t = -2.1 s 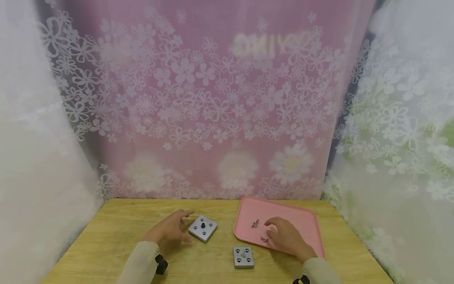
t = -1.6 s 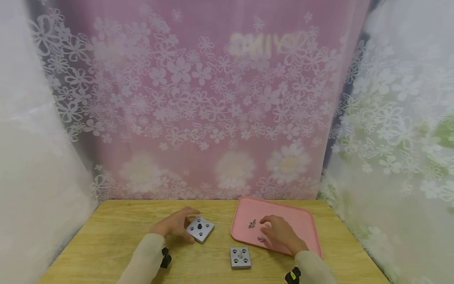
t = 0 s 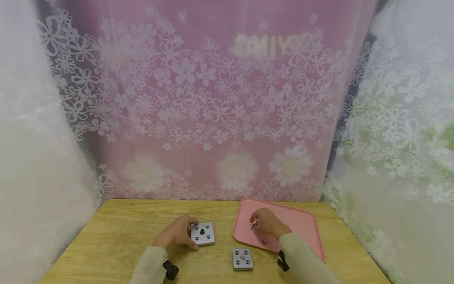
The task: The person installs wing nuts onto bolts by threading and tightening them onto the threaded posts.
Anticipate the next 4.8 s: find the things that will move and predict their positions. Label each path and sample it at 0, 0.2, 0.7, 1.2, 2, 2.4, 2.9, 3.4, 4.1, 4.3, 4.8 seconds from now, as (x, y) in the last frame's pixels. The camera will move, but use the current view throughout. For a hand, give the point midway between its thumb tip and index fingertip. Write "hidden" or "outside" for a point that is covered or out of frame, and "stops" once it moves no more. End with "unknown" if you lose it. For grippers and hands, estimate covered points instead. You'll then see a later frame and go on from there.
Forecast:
small metal wing nut: (254, 224) (254, 225) (254, 226) (244, 224) (229, 221) (223, 225) (214, 227) (207, 227) (201, 231) stops
right hand: (256, 226) (256, 226) (256, 227) (255, 227) (230, 222) (225, 224) (218, 228) (210, 229) (203, 233) stops

